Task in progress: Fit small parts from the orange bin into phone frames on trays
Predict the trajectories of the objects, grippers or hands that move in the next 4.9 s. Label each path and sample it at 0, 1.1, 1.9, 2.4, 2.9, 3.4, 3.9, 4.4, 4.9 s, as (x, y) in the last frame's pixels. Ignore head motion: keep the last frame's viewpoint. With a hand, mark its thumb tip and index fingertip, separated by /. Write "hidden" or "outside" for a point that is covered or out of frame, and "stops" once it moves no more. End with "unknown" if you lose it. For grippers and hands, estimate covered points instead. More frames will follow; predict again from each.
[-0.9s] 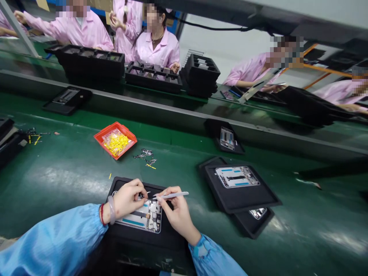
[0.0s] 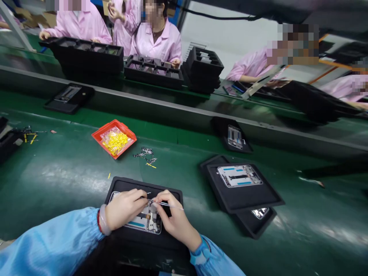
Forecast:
silver tweezers: (169, 205) (168, 200) stops
small black flex strip: (149, 198) (147, 197) (145, 198) stops
left hand: (146, 202)/(146, 204) (138, 197)/(141, 202) (138, 195)/(137, 201) (134, 204)/(139, 205) (136, 210)/(139, 208) (135, 208)/(138, 208) (136, 207)/(138, 206) stops
right hand: (156, 204)/(154, 206) (155, 200)/(157, 198) (151, 200)/(147, 197) (151, 202)/(147, 200) (151, 201)/(147, 200) (152, 200)/(149, 202) stops

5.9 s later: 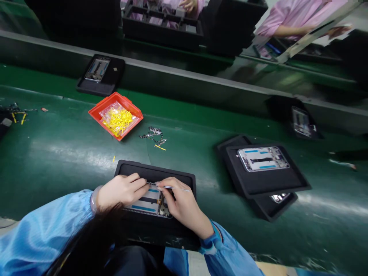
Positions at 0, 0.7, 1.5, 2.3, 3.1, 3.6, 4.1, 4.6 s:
silver tweezers: (173, 189) (187, 188) (177, 192) (180, 194) (186, 198) (186, 204) (184, 198) (184, 202)
left hand: (143, 189)/(147, 187) (145, 187)/(149, 185) (146, 185)/(150, 185) (144, 188)/(147, 188) (133, 206)/(148, 197) unknown
right hand: (161, 187)/(156, 189) (170, 185)/(167, 185) (163, 190)/(162, 189) (166, 192)/(164, 191) (168, 199)/(167, 189) (167, 197)/(162, 196) (168, 197)/(165, 193) (168, 198)/(162, 193)

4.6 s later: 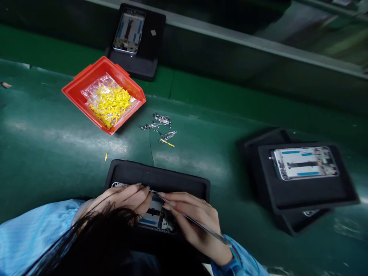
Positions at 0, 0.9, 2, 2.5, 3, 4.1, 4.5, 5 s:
silver tweezers: (194, 222) (192, 226) (197, 232) (193, 235) (225, 213) (229, 189) (237, 212) (202, 201)
black tray with phone frame: (156, 211) (156, 211) (156, 211) (156, 211) (156, 211) (156, 211) (156, 211) (153, 199)
left hand: (132, 206)/(150, 197) (140, 203)/(152, 198) unknown
right hand: (172, 208)/(165, 208) (169, 208)/(165, 211) (172, 212)/(169, 210) (170, 213)/(165, 211) (188, 198)/(199, 202) (218, 183)/(208, 179) (233, 218)/(216, 206) (192, 197)/(199, 200)

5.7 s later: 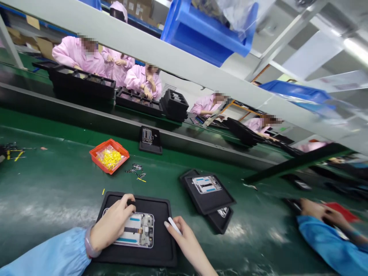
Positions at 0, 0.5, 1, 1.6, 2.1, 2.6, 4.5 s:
silver tweezers: (174, 226) (174, 226) (174, 225) (176, 227) (176, 227) (205, 201) (134, 244)
black tray with phone frame: (135, 228) (135, 228) (136, 228) (136, 229) (138, 230) (173, 176) (154, 139)
black tray with phone frame: (209, 192) (209, 192) (209, 192) (209, 192) (209, 192) (209, 192) (149, 225)
left hand: (119, 215)/(133, 215) (122, 211)/(131, 214) (126, 209)/(131, 215) (124, 210)/(132, 215) (126, 209)/(134, 212) (115, 194)/(120, 182) (114, 216)/(119, 200)
right hand: (165, 222)/(173, 230) (166, 221)/(172, 229) (166, 220)/(172, 228) (166, 220)/(172, 226) (166, 221)/(170, 227) (193, 186)/(201, 197) (136, 227)/(133, 219)

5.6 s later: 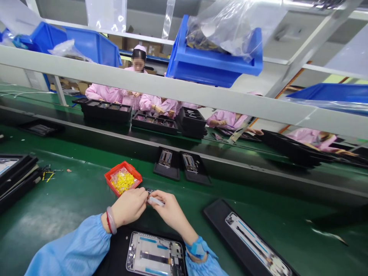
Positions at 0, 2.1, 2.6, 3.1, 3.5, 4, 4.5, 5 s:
silver tweezers: (156, 201) hidden hidden (166, 227) (156, 204) (159, 201) (134, 170) (161, 177)
small flex strip with yellow tab: hidden (147, 192) (147, 191) (146, 190) (149, 195) (146, 191) (117, 157) (130, 174)
left hand: (143, 201)/(144, 206) (142, 188)/(140, 193) (142, 188)/(140, 193) (142, 188)/(142, 193) (146, 195)/(147, 199) (140, 190)/(142, 195) (117, 160)/(116, 162) (132, 172)/(129, 176)

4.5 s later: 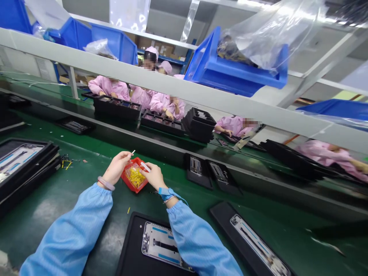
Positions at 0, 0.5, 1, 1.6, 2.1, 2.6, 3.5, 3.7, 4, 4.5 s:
silver tweezers: (145, 166) (178, 174) (186, 192) (184, 194) (203, 218) (194, 228) (197, 245) (197, 247) (195, 250) (197, 262)
small flex strip with yellow tab: (133, 152) (146, 169) (159, 186) (160, 187) (183, 233) (176, 240) (174, 252) (174, 251) (173, 252) (173, 254)
left hand: (133, 155)/(132, 157) (148, 167)/(144, 171) (159, 181)/(156, 183) (161, 183)/(158, 185) (169, 249)/(167, 235) outside (166, 250)/(167, 257) (166, 249)/(168, 258) (167, 248)/(167, 257) (166, 256)/(171, 256)
right hand: (140, 170)/(140, 170) (185, 166)/(170, 176) (170, 188)/(177, 186) (167, 188)/(174, 189) (195, 221)/(202, 204) (187, 232)/(191, 220) (187, 252)/(191, 235) (186, 254)/(189, 236) (185, 257)/(188, 249) (186, 262)/(188, 259)

